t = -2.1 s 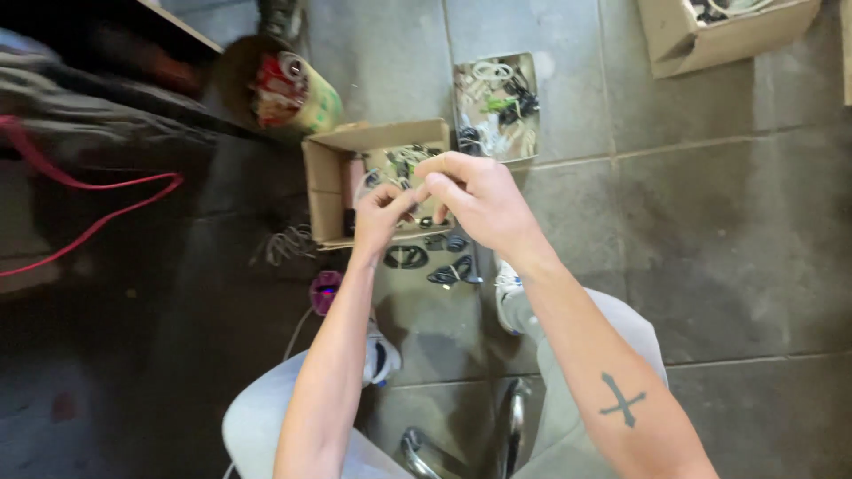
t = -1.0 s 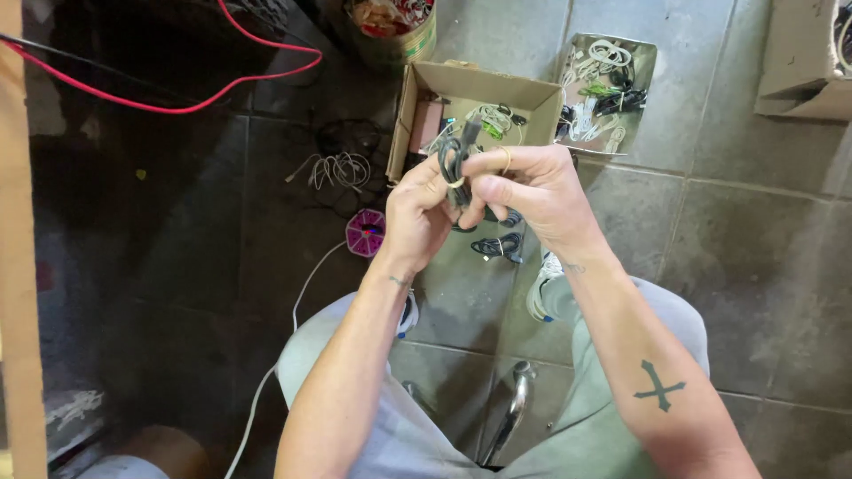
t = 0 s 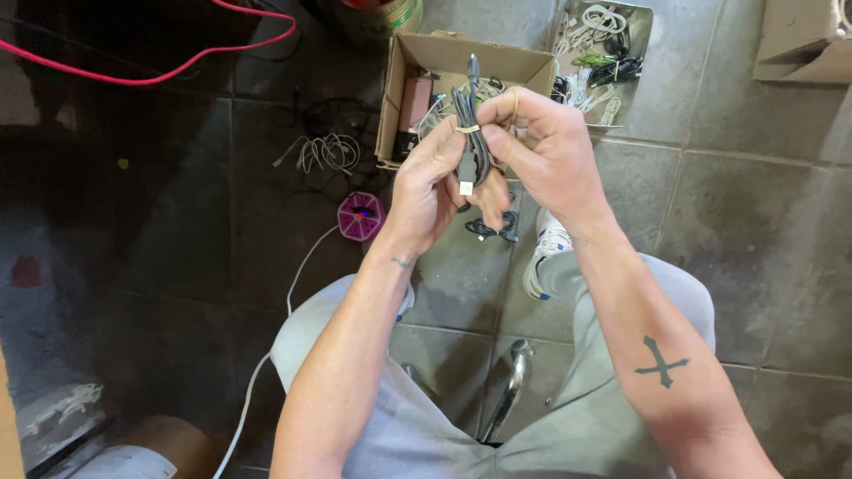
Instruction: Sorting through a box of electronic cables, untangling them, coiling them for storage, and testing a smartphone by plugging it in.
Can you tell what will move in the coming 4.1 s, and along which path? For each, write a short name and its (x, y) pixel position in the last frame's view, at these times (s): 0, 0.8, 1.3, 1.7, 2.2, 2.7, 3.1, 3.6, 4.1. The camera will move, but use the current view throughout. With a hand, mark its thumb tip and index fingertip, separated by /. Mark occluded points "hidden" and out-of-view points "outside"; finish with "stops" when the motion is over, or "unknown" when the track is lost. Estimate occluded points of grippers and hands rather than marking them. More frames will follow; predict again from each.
black USB cable: (470, 136) (493, 162) (399, 111) (462, 174) (459, 163) (508, 144) (539, 135) (519, 144) (481, 206)
yellow rubber band: (469, 129) (554, 99) (521, 119) hidden hidden hidden hidden hidden hidden
left hand: (463, 132)/(492, 137) (491, 165)/(467, 188) (405, 111)/(413, 129) (466, 202)/(457, 202) (446, 186)/(465, 160) (437, 210)/(465, 197) (435, 191)/(434, 209) (223, 176)/(220, 190) (324, 156)/(307, 170)
right hand: (484, 127)/(482, 126) (566, 87)/(569, 88) (516, 140)/(517, 136) outside (470, 165)/(460, 131) (563, 123)/(558, 128) (743, 66)/(722, 92) unknown

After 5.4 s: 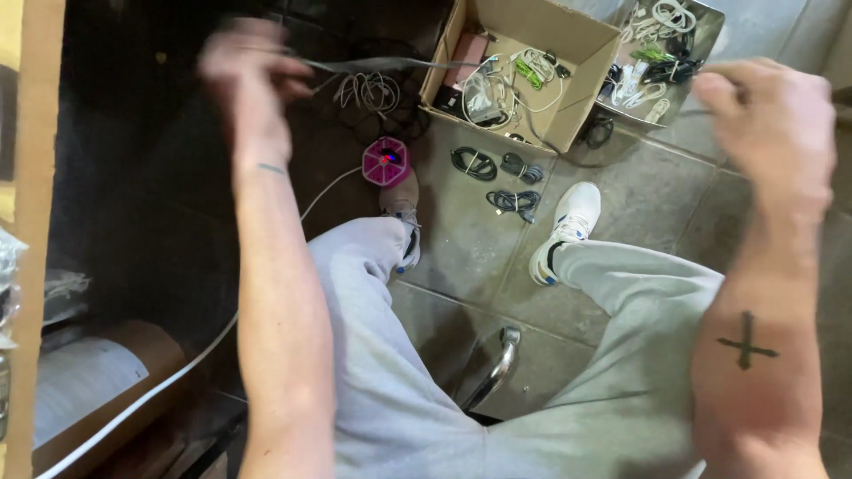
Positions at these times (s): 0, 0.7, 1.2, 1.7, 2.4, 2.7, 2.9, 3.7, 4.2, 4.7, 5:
black USB cable: (493, 82) (420, 201) (431, 172) (416, 178) (414, 169) (434, 167) (443, 160) (425, 231) (443, 284) (452, 275) (448, 273)
left hand: (278, 49)/(286, 51) (418, 203)/(415, 195) (385, 179)/(385, 160) (389, 174)/(390, 165) (387, 173)/(386, 159) (407, 173)/(416, 163) (426, 165)/(435, 158) (396, 238)/(400, 237) outside (0, 303)/outside outside
right hand: (688, 81)/(694, 84) (419, 194)/(414, 192) (415, 191)/(421, 182) (415, 185)/(418, 183) (414, 173)/(414, 161) (445, 170)/(446, 139) (451, 157)/(452, 123) (436, 227)/(417, 203) (443, 269)/(431, 265) (450, 262)/(422, 253) (445, 253)/(420, 248)

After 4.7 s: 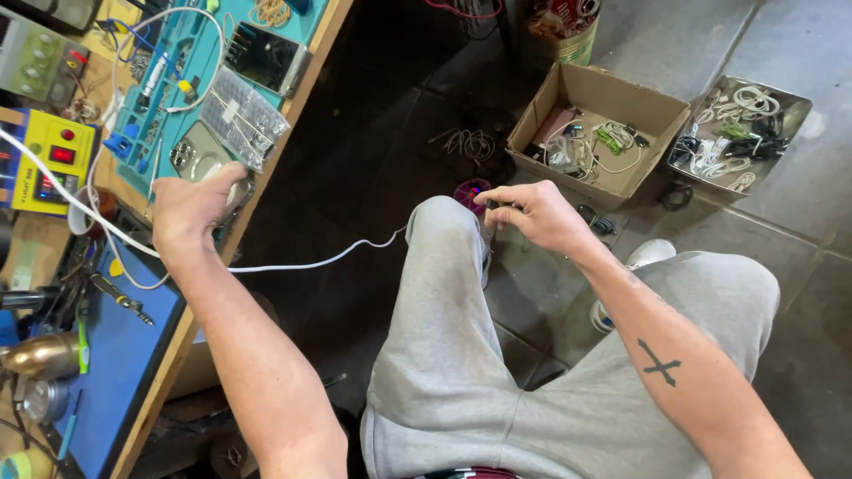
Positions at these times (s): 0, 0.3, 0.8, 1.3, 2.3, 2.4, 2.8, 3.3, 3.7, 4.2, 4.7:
black USB cable: (494, 224) (492, 224) (490, 215) (492, 204) (489, 216) (490, 212) (482, 204) stops
yellow rubber band: hidden hidden hidden (513, 184) (515, 165) (515, 163) (516, 155) (515, 155) (514, 154) (514, 155) (508, 161)
iPhone in clear case: (210, 165) (198, 164) (425, 174) (447, 156) (444, 159) (442, 157) (414, 155) (428, 152) stops
left hand: (242, 162)/(164, 187) (205, 171)/(201, 187) (434, 190)/(423, 178) (452, 168)/(448, 156) (460, 177)/(441, 159) (455, 175)/(438, 159) (430, 173)/(417, 155) (443, 171)/(430, 156) (441, 171)/(428, 157) stops
right hand: (493, 212)/(474, 202) (492, 207)/(474, 200) (497, 211)/(488, 207) (500, 197)/(494, 203) (502, 196)/(492, 196) (497, 196)/(489, 196) (498, 170)/(491, 166) (498, 169)/(492, 169) (499, 169)/(491, 170) (500, 168)/(491, 169) (493, 180)/(484, 177)

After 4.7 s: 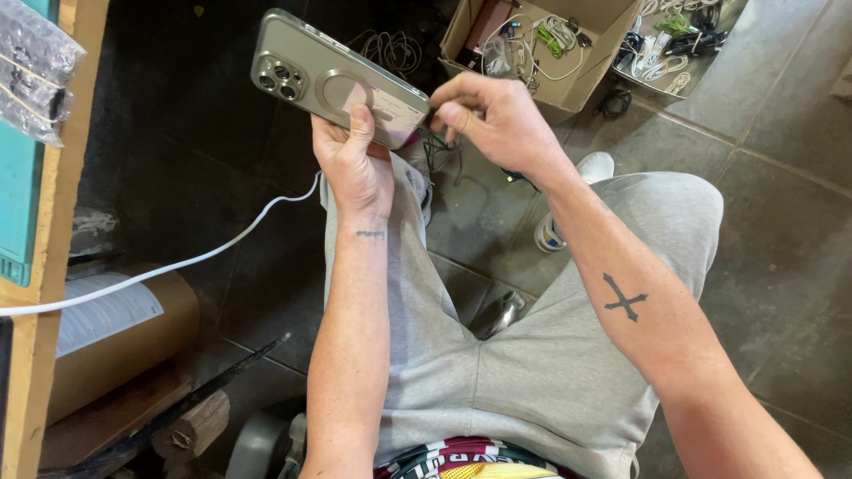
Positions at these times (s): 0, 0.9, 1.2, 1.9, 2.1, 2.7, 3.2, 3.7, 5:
black USB cable: (439, 144) (445, 160) (444, 160) (445, 159) (445, 163) (425, 180) (463, 144) stops
yellow rubber band: (461, 84) (447, 111) (447, 111) (446, 108) (444, 116) (435, 141) hidden hidden hidden
iPhone in clear case: (341, 80) (345, 87) (346, 87) (344, 87) (343, 92) (319, 128) outside outside outside
left hand: (362, 105)/(340, 82) (370, 111)/(345, 83) (372, 111)/(347, 84) (370, 113)/(345, 84) (365, 112)/(341, 89) (343, 147)/(313, 125) outside outside outside
right hand: (442, 112)/(431, 109) (433, 129)/(435, 144) (435, 131)/(435, 145) (431, 131)/(435, 146) (427, 140)/(431, 149) (414, 165)/(421, 173) (480, 111)/(478, 104) (461, 118)/(460, 115) (458, 124)/(456, 117)

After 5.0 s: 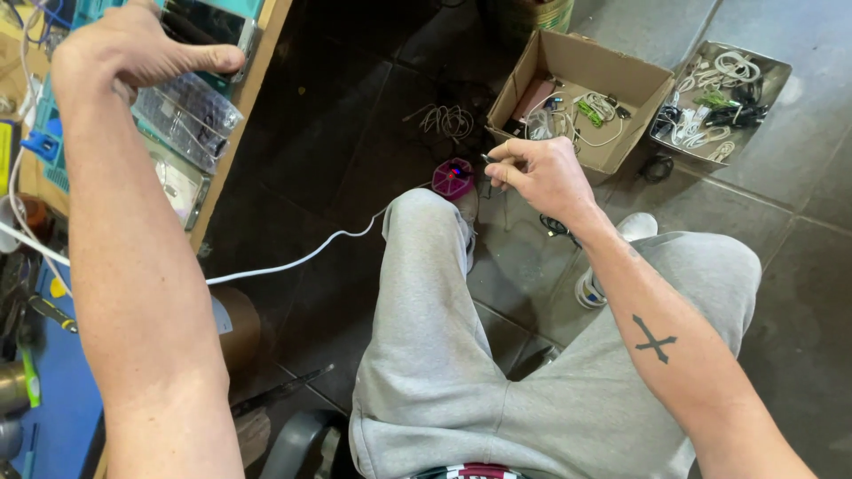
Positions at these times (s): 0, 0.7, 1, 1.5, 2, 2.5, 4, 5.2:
black USB cable: (495, 186) (492, 189) (493, 181) (478, 189) stops
gold smartphone with black screen: (206, 33) (171, 26) (395, 159) (439, 130) stops
left hand: (237, 63)/outside outside (356, 120)/(348, 105) (425, 114)/(433, 106) (428, 109)/(431, 103) (431, 114)/(432, 107) (380, 117)/(431, 102) (394, 114)/(442, 108)
right hand: (489, 167)/(489, 162) (487, 166)/(482, 161) (494, 154)/(488, 160) (482, 169)/(482, 184) stops

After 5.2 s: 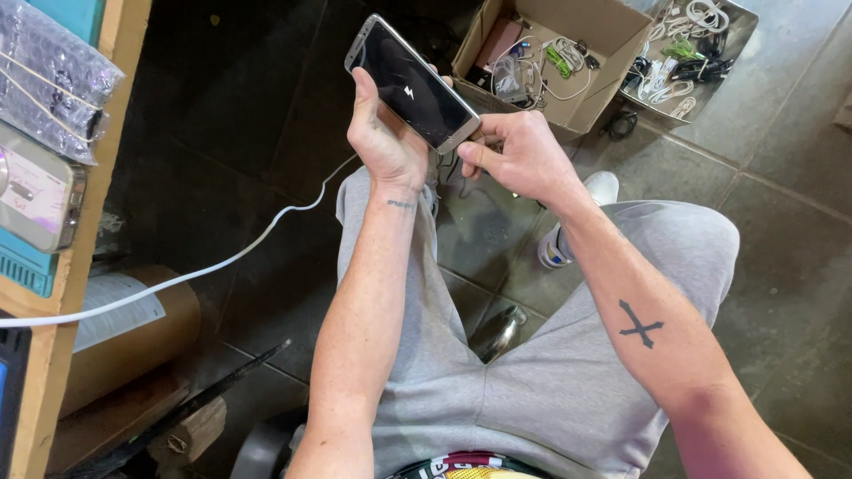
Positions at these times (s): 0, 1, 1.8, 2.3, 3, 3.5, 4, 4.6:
black USB cable: (453, 166) (479, 173) (508, 153) (510, 182) (502, 149) (506, 127) (493, 179) (490, 170)
pink octagonal USB charging hub: hidden (417, 138) (417, 138) (417, 138) (417, 138) (397, 144) (407, 145) (411, 173)
gold smartphone with black screen: (413, 85) hidden outside outside outside hidden hidden hidden
right hand: (461, 149)/(461, 163) (478, 148)/(478, 150) (516, 113)/(516, 119) (526, 111)/(528, 116) (545, 104)/(545, 113) (544, 172)/(545, 160) (545, 179)/(549, 168) (550, 161)/(552, 155)

